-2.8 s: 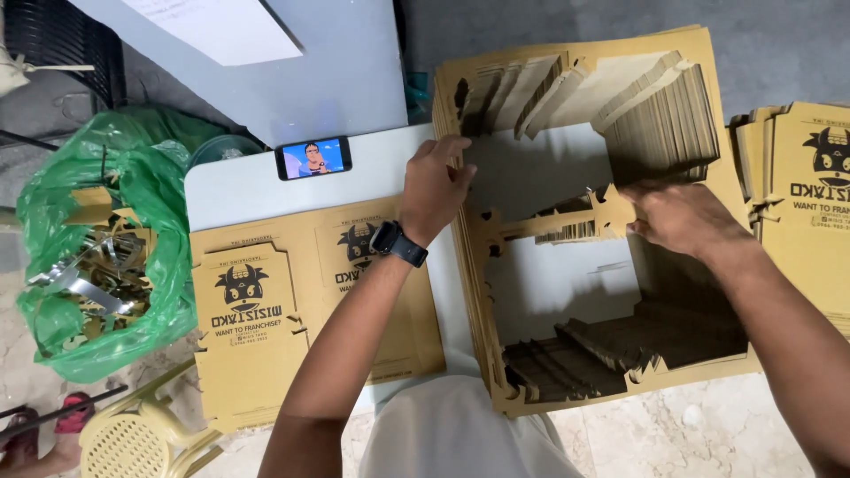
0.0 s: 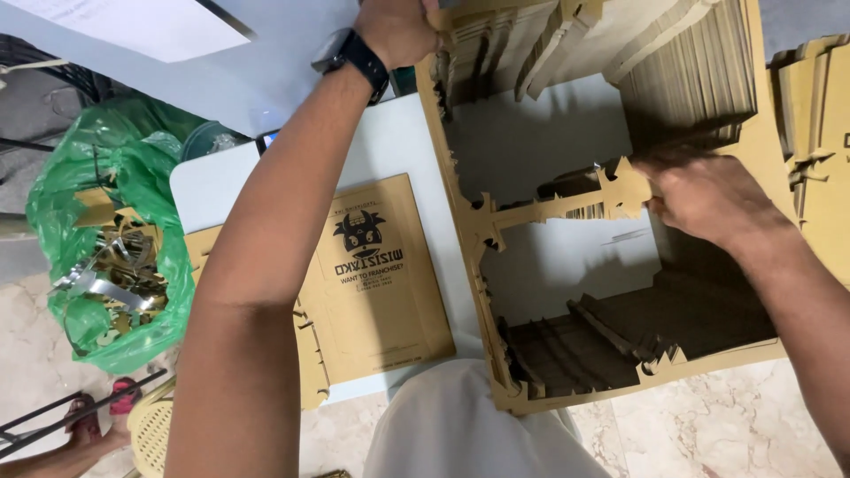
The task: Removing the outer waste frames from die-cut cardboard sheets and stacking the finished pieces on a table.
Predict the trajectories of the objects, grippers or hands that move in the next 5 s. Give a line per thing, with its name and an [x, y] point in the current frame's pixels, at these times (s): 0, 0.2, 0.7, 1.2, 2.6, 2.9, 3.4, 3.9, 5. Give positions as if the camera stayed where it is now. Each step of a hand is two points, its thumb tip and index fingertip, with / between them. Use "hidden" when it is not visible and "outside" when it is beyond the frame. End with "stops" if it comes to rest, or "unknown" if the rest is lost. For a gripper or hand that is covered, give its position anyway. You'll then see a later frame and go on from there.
right hand: [656, 207]/[633, 167] [651, 207]/[630, 164] [652, 205]/[632, 162] [653, 207]/[631, 163] [653, 209]/[635, 165] [654, 208]/[635, 166] [681, 219]/[689, 117] [650, 367]/[685, 351] [761, 419]/[776, 406]

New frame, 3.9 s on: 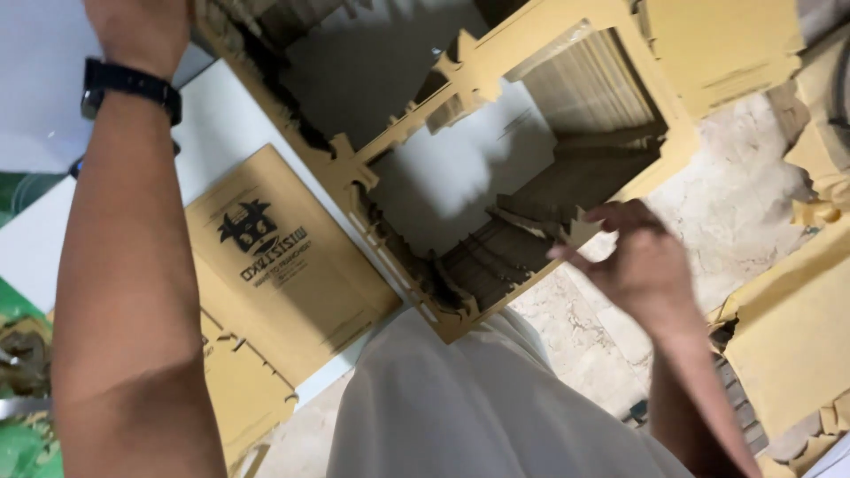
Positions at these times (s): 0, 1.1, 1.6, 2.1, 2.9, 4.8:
cardboard waste frame bunch: [458, 86] [461, 92] [452, 92] [466, 80] [469, 80] [482, 73]
left hand: outside/[161, 3] outside outside outside outside [436, 98]/[449, 111]
right hand: [556, 249]/[582, 220] [647, 259]/[655, 241] [554, 254]/[570, 219] [582, 64]/outside [563, 28]/outside unknown

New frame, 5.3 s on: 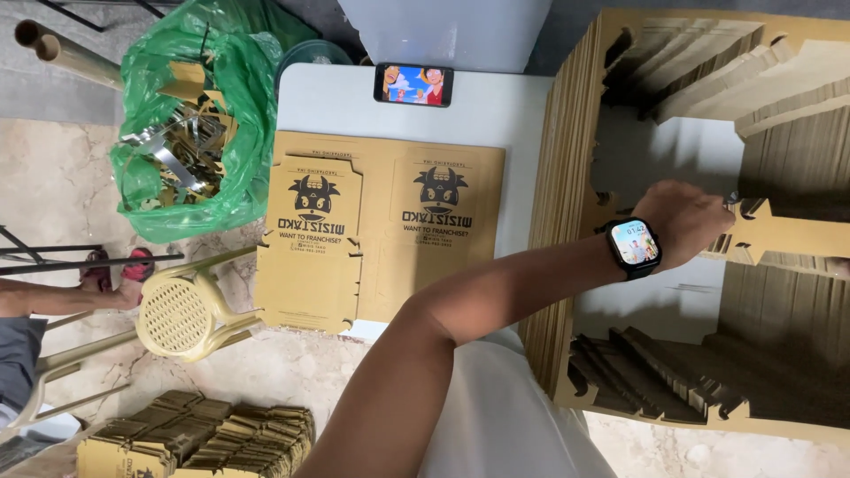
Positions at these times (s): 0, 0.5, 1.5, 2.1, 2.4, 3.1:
cardboard waste frame bunch: [754, 231] [745, 221] [738, 217] stops
left hand: [682, 222]/[694, 234] [709, 226]/[698, 228] [663, 196]/[669, 200] [655, 205]/[675, 203] [669, 205]/[690, 203] [608, 316]/[620, 315]

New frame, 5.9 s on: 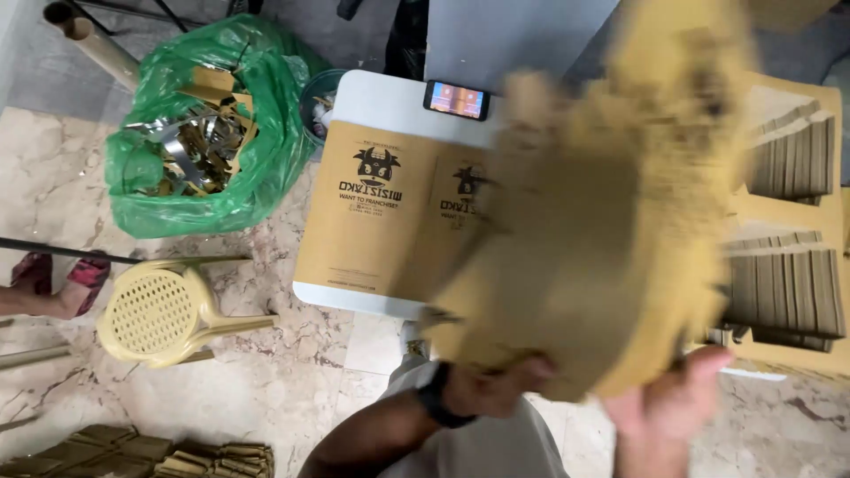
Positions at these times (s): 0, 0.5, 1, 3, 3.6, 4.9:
bunch of cut-out box blanks: [598, 239] outside outside hidden hidden hidden
bunch of printed die-cut cardboard sheets: [418, 215] [418, 215] [418, 215] [418, 215] [436, 209] [426, 195]
left hand: [548, 371]/[549, 335] [611, 436]/[638, 406] [612, 413]/[610, 406] outside/[655, 452] [337, 224]/[318, 213] [509, 183]/[488, 139]

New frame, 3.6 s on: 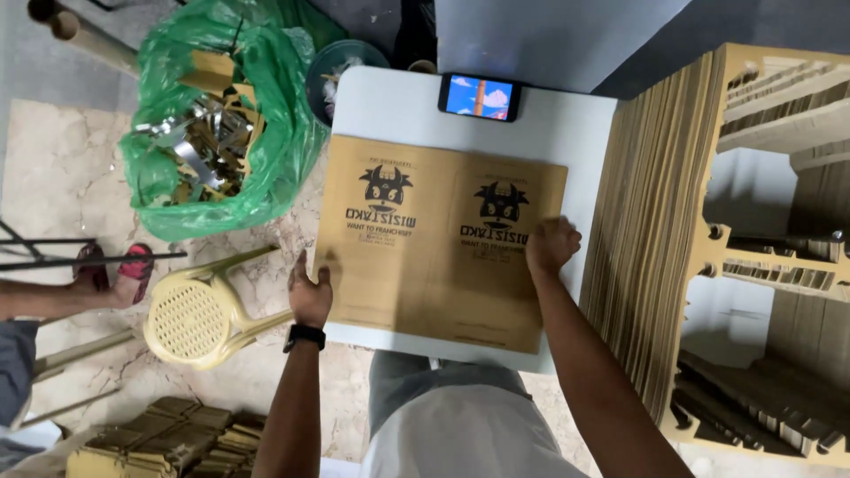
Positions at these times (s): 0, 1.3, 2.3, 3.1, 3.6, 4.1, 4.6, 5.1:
bunch of printed die-cut cardboard sheets: [438, 243] [424, 232] [427, 225] [424, 233] [415, 234] [421, 226] [420, 221] [415, 227]
left hand: [327, 267]/[308, 252] [524, 211]/[500, 158] [532, 214]/[485, 171] [503, 264]/[525, 219] [502, 275]/[510, 235] [500, 278]/[518, 217] [493, 257]/[515, 220] [506, 278]/[505, 250]
right hand: [542, 225]/[553, 226] [541, 226]/[548, 228] [538, 198]/[546, 204] [527, 217]/[533, 219] [512, 241]/[515, 247] [537, 216]/[523, 250] [537, 217]/[529, 250] [520, 238]/[506, 277]

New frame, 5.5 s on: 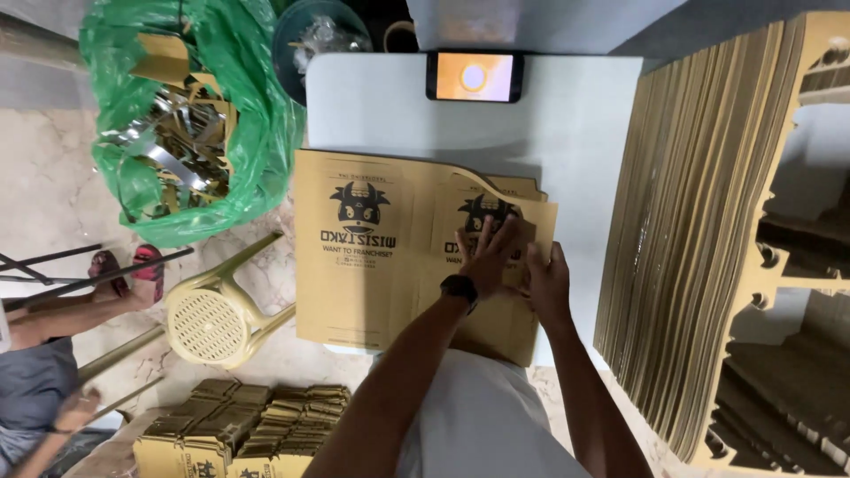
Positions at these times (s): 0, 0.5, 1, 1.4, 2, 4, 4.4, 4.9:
bunch of printed die-cut cardboard sheets: [418, 256] [417, 265] [412, 264] [412, 257] [401, 265] [378, 269] [385, 266] [368, 314]
left hand: [514, 280]/[520, 231] [460, 200]/[456, 175] [450, 195]/[449, 182] [442, 196]/[442, 178] [436, 216]/[432, 202] [402, 287]/[393, 299] [408, 238]/[398, 251] [399, 320]/[398, 325]
right hand: [530, 240]/[528, 255] [517, 266]/[522, 268] [511, 246]/[523, 243] [443, 218]/[446, 250] [452, 224]/[448, 247] [432, 302]/[446, 294] [423, 287]/[449, 304] [419, 317]/[441, 327]

